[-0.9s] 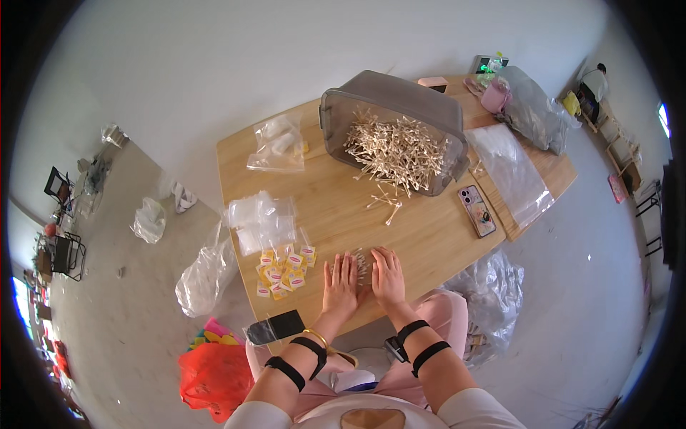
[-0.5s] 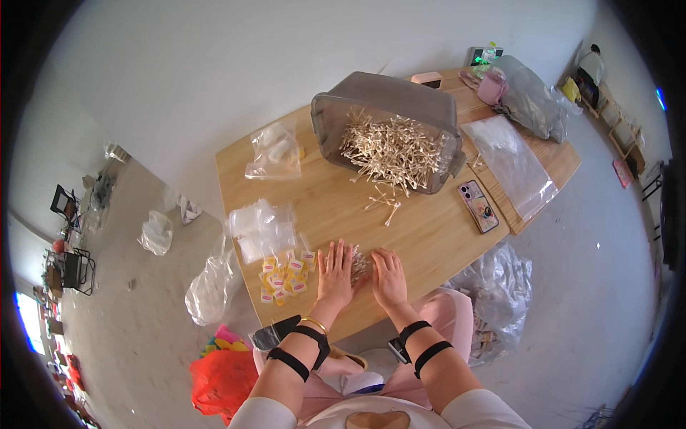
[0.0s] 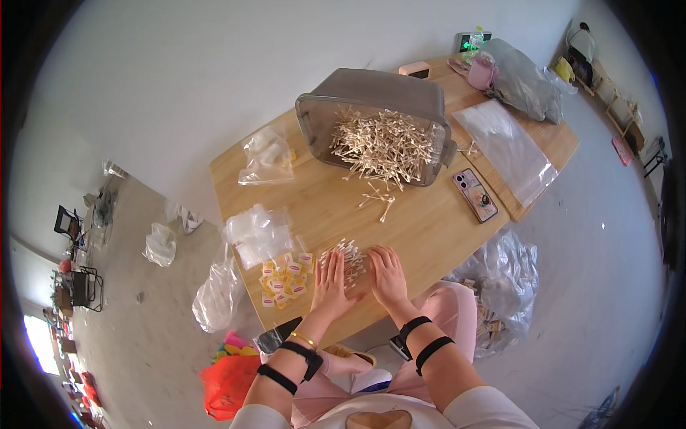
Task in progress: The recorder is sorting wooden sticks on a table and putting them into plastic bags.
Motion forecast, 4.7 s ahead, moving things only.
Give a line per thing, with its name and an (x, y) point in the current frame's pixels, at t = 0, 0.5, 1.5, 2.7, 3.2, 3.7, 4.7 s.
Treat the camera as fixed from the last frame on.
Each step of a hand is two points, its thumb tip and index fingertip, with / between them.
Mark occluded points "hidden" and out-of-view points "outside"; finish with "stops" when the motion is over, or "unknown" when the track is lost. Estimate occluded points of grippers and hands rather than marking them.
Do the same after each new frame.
small bunch of wooden cotton swabs: (353, 262) (348, 263) (346, 264) (341, 259) (341, 256) (339, 257) (345, 263)
left hand: (364, 293)/(339, 252) (357, 285)/(334, 247) (352, 294)/(336, 257) (359, 284)/(345, 257) (361, 289)/(340, 259) (358, 291)/(339, 262) (355, 295)/(331, 264)
right hand: (373, 265)/(371, 251) (368, 274)/(361, 259) (366, 268)/(366, 254) (366, 266)/(365, 253) (365, 266)/(366, 252) (363, 275)/(357, 265) (384, 282)/(383, 278)

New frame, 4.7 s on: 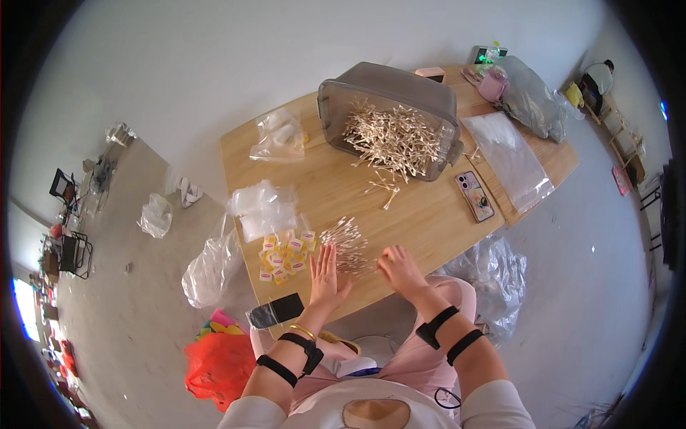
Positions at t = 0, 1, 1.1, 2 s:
left hand: (352, 279)/(333, 245) (353, 288)/(340, 260) (353, 287)/(335, 257) (347, 280)/(333, 250)
right hand: (382, 268)/(382, 264) (366, 282)/(366, 278) (366, 276)/(367, 271) (369, 264)/(367, 254)

